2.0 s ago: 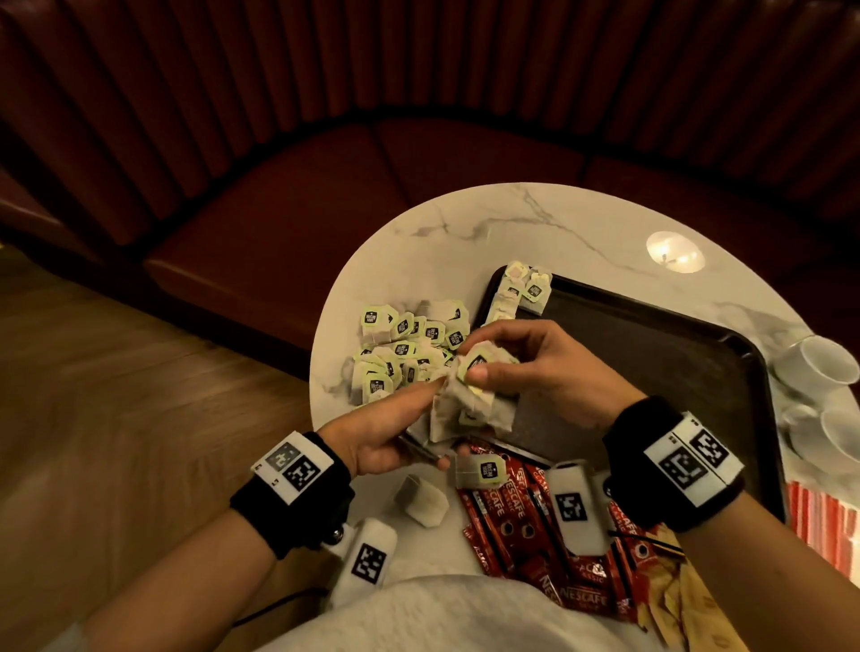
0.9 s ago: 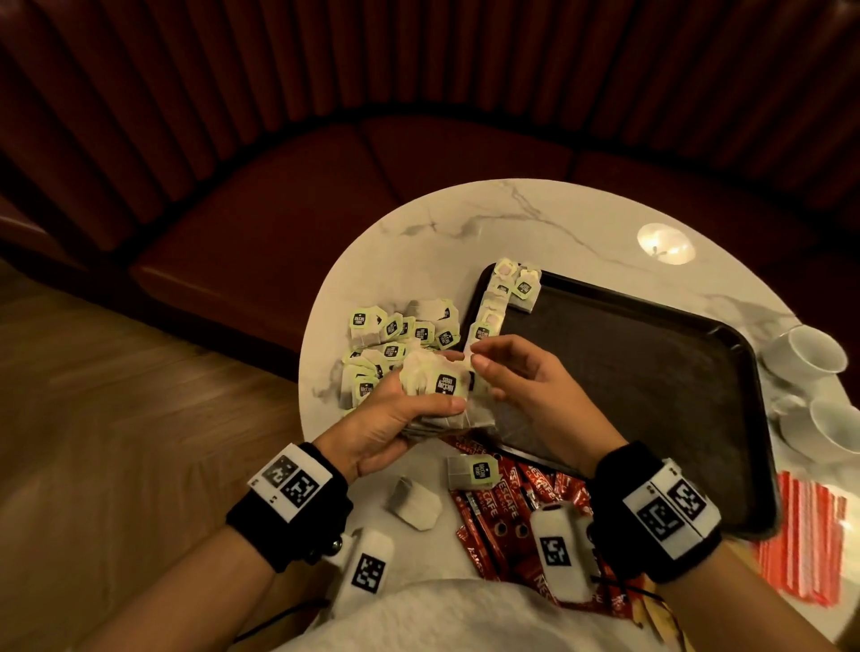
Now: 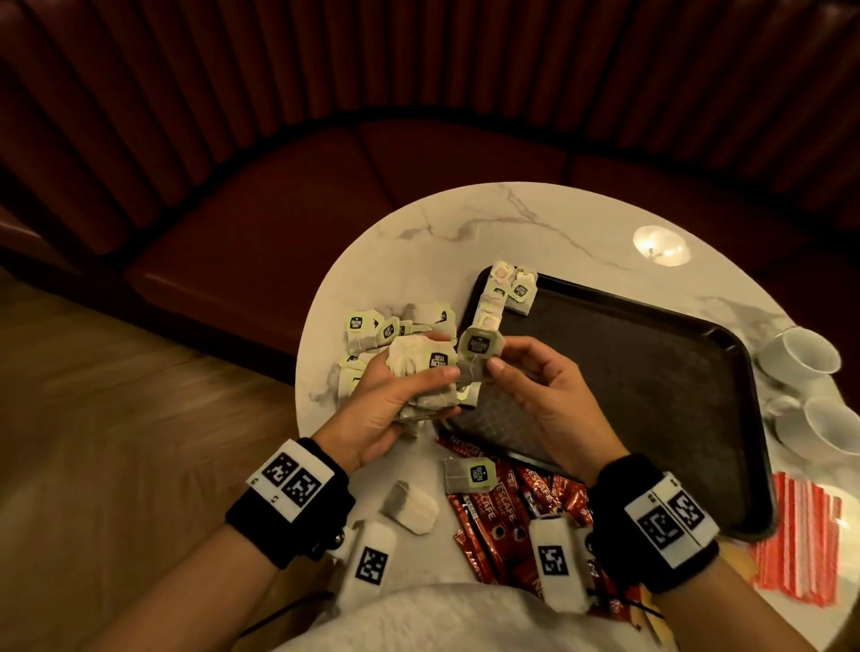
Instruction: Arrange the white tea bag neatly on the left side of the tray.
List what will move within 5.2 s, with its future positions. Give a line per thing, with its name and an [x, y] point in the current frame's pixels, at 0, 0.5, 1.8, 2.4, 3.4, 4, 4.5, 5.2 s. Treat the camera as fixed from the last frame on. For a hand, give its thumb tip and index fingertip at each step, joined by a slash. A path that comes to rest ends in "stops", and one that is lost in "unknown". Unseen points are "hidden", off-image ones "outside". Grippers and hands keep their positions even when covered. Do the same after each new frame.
bunch of white tea bags: [422, 374] [414, 362] [430, 342] [422, 343] [421, 346] [436, 348] [431, 350] [428, 346]
white tea bag with green tag: [477, 352] [508, 325] [521, 294] [521, 294] hidden hidden hidden hidden
white tea bag with green tag: hidden hidden [470, 340] [474, 323] [518, 316] [521, 309] stops
white tea bag with green tag: hidden hidden hidden hidden hidden [468, 328] [470, 323] [481, 314]
left hand: [455, 376]/[451, 342] [446, 366]/[435, 339] [459, 326]/[455, 316] [458, 346]/[447, 316] [432, 323]/[438, 310] [457, 321]/[460, 315] [464, 339]/[454, 322] [463, 335]/[451, 320]
right hand: [496, 366]/[486, 349] [521, 350]/[511, 337] [471, 350]/[473, 336] [493, 348]/[491, 325] [522, 312]/[522, 312] [464, 339]/[461, 339] [476, 339]/[475, 333] [498, 335]/[492, 336]

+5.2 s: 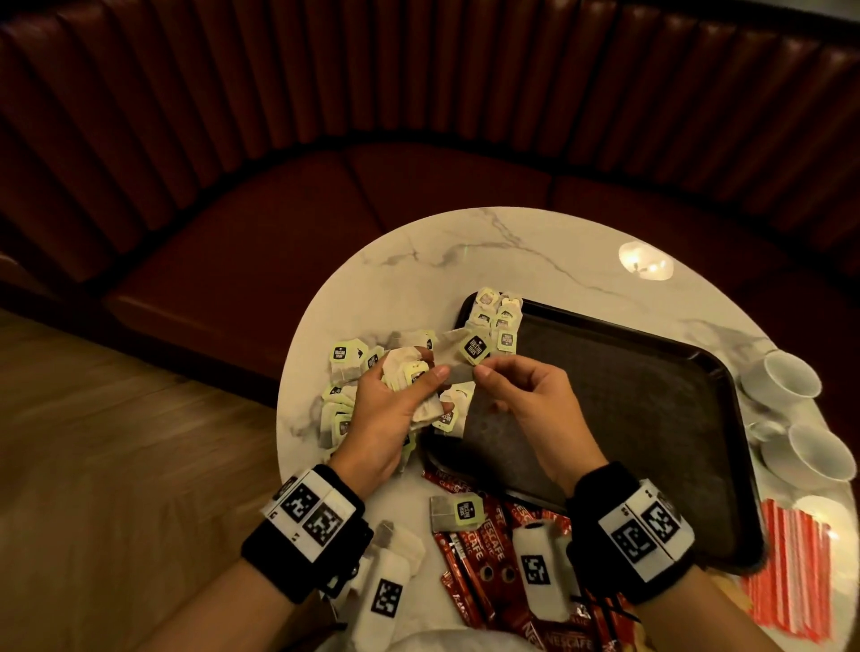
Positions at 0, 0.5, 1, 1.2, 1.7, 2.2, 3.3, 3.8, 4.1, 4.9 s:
bunch of white tea bags: [411, 382] [407, 373] [408, 372] [409, 372] [413, 376] [424, 386] [434, 378] [432, 378] [423, 370] [418, 401]
white tea bag with green tag: [464, 348] [458, 353] [452, 350] [455, 352] [461, 345] [474, 359] [473, 396] [476, 398] [467, 385] [507, 355]
left hand: [446, 369]/[434, 354] [441, 360]/[431, 348] [437, 357]/[433, 341] [441, 356]/[433, 342] [448, 362]/[438, 346] [459, 378]/[453, 355] [468, 365]/[474, 366] [467, 369]/[473, 366] [448, 354]/[459, 356] [436, 362]/[448, 375]
right hand: [481, 370]/[475, 371] [470, 382]/[464, 381] [464, 393]/[460, 415] [473, 383]/[456, 408] [476, 373]/[475, 354] [482, 371]/[482, 346] [480, 371]/[479, 370] [488, 372]/[484, 357] [477, 409]/[472, 379] [516, 367]/[514, 364]

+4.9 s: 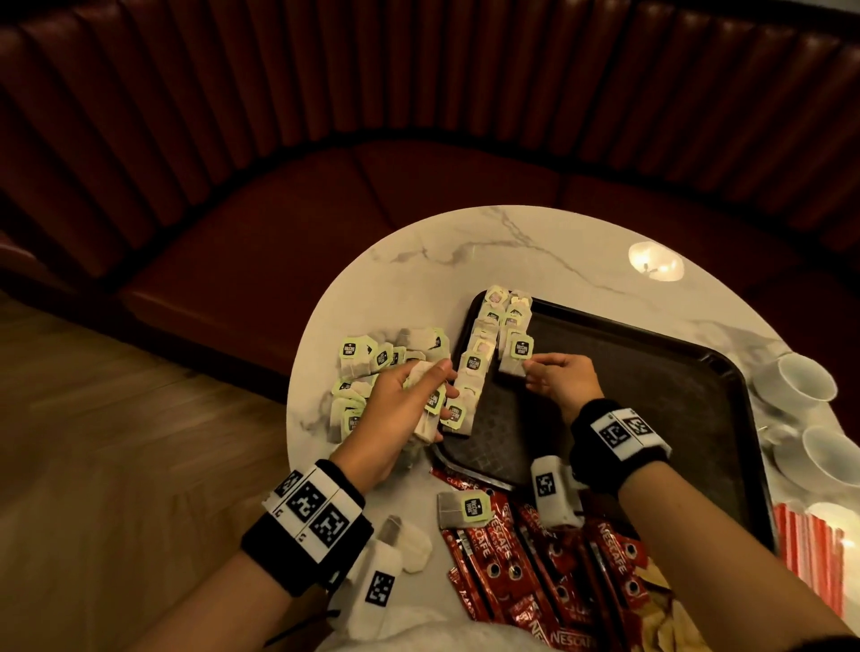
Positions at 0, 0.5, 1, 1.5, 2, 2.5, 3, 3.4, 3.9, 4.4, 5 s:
bunch of white tea bags: [427, 398] [430, 415] [433, 412] [450, 395] [440, 367] [452, 374] [443, 355] [438, 352] [440, 370] [428, 388] [432, 367]
white tea bag with green tag: hidden hidden hidden [467, 378] [483, 358] [507, 348] [496, 359] [495, 358] [504, 364] [503, 374] [505, 357]
left hand: [445, 359]/[458, 372] [442, 372]/[454, 391] [441, 364]/[455, 382] [464, 366]/[471, 339] [479, 381]/[471, 354] [475, 375]/[476, 361] [479, 361]/[470, 346] [476, 360]/[466, 345] [467, 364]/[463, 360] [442, 366]/[448, 362] [443, 357]/[451, 341]
right hand: [525, 366]/[523, 363] [515, 365]/[517, 355] [524, 354]/[525, 346] [482, 401]/[478, 375] [503, 376]/[494, 363] [533, 348]/[525, 336] [507, 378]/[504, 346] [520, 375]/[517, 353] [524, 381]/[515, 370] [513, 387]/[511, 384] [478, 381]/[468, 382]

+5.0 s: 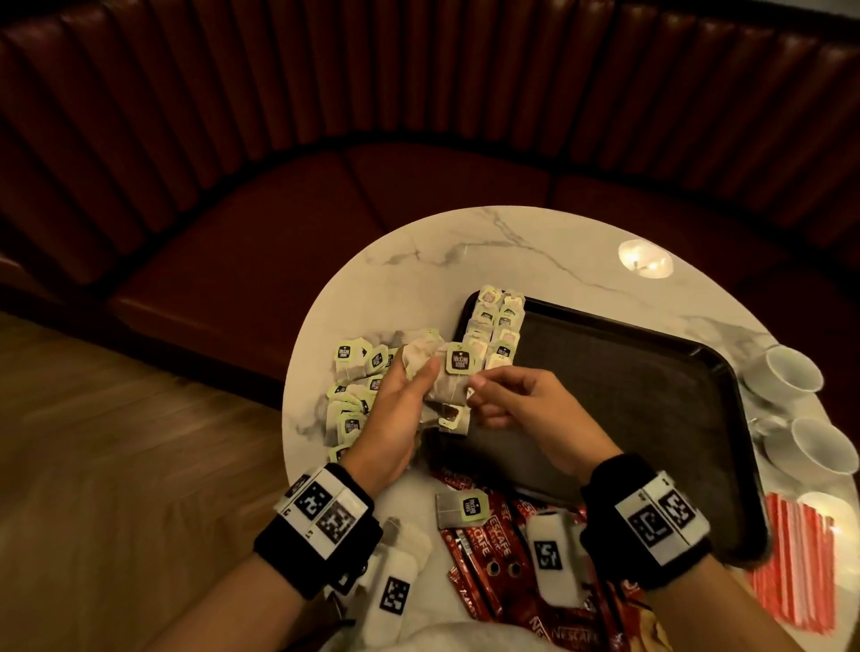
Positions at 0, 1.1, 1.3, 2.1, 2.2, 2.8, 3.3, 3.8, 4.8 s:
bunch of white tea bags: [427, 367] [411, 378] [410, 382] [411, 388] [411, 388] [438, 393] [409, 373] [417, 369] [413, 405]
white tea bag with green tag: [456, 372] [511, 380] [498, 394] [491, 395] [491, 395] hidden hidden hidden hidden
white tea bag with green tag: hidden hidden hidden hidden hidden [449, 381] [466, 362] [471, 363] [489, 414]
left hand: [438, 357]/[446, 341] [428, 356]/[434, 352] [427, 363]/[434, 360] [422, 362]/[437, 365] [418, 362]/[439, 362] [444, 359]/[470, 354] [448, 363]/[450, 355] [451, 352]/[461, 354] [423, 370]/[427, 379]
right hand: [474, 380]/[464, 381] [519, 397]/[515, 396] [505, 407]/[504, 408] [503, 393]/[505, 383] [507, 385]/[506, 373] [458, 392]/[453, 392] [483, 383]/[481, 375] [490, 388]/[481, 375] [492, 422]/[495, 427]

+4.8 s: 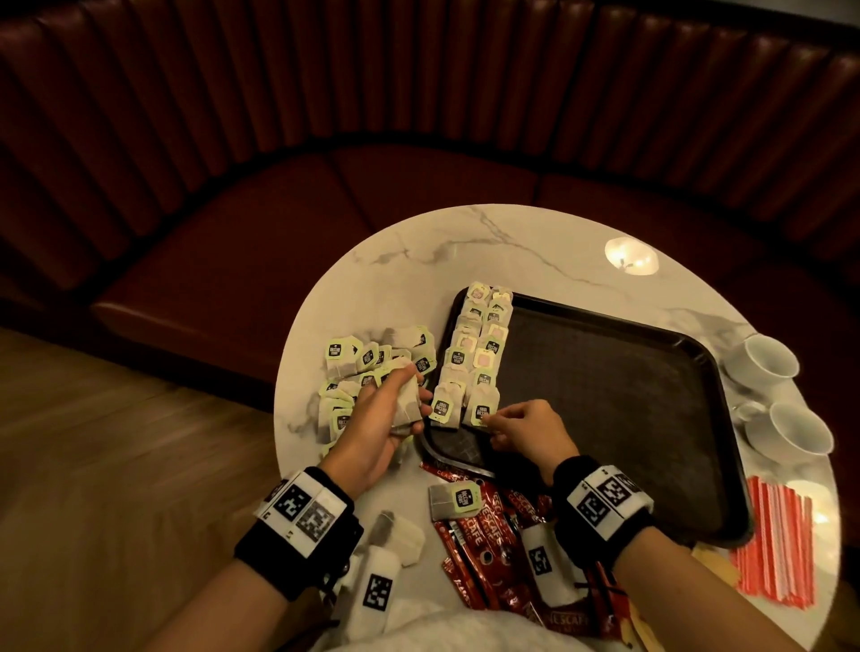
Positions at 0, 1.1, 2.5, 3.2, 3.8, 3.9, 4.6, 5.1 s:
bunch of white tea bags: [404, 399] [428, 388] [413, 376] [405, 394] [429, 391] [429, 391] hidden hidden
white tea bag with green tag: hidden [435, 402] [486, 380] [467, 433] stops
white tea bag with green tag: hidden hidden hidden hidden hidden hidden [476, 370] [537, 313]
left hand: [413, 365]/[417, 373] [427, 347]/[460, 361] [451, 381]/[446, 367] [418, 368]/[437, 381] [436, 354]/[463, 377] [434, 351]/[461, 375] [472, 371]/[460, 362] [437, 367]/[444, 368]
right hand: [483, 415]/[486, 419] [441, 401]/[441, 400] [498, 398]/[494, 392] [485, 441]/[482, 441] [444, 418]/[440, 408] [439, 421]/[435, 417] [493, 390]/[489, 382] [542, 331]/[540, 327]

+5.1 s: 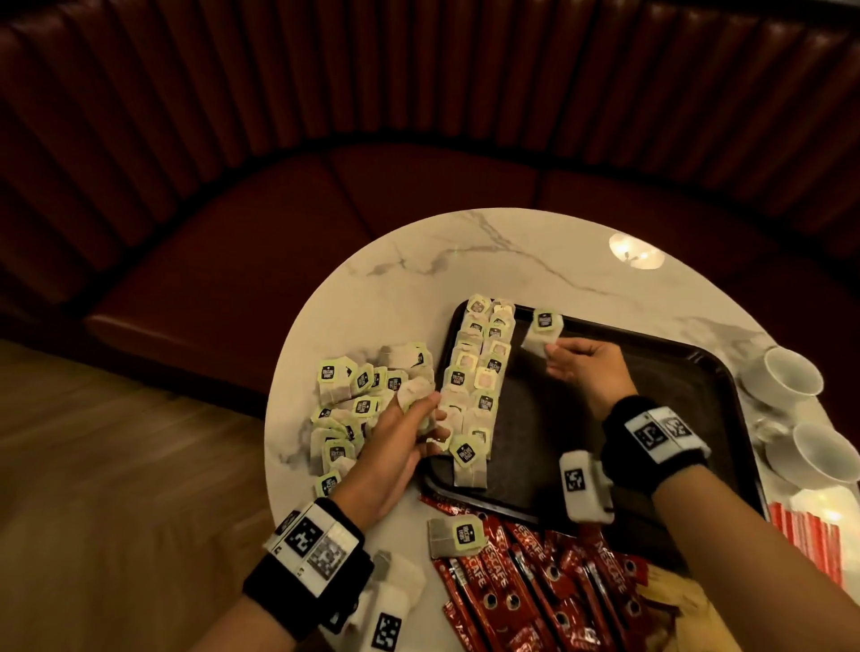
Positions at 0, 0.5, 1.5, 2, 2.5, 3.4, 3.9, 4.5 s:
white tea bag with green tag: [542, 332] [524, 318] [526, 326] stops
white tea bag with green tag: [418, 401] [418, 411] [467, 388] [475, 394] [478, 392] [485, 411] [480, 418] [480, 400]
left hand: [434, 396]/[443, 395] [430, 403]/[442, 406] [462, 390]/[474, 378] [469, 403]/[471, 385] [468, 405]/[465, 369] [464, 393]/[469, 383] [466, 393]/[471, 385] [459, 379]/[464, 372]
right hand: [547, 349]/[544, 344] [529, 334]/[532, 333] [481, 410]/[475, 395] [510, 385]/[497, 387] [512, 401]/[496, 389] [508, 388]/[493, 376] [499, 399]/[494, 369] [484, 417]/[474, 399]

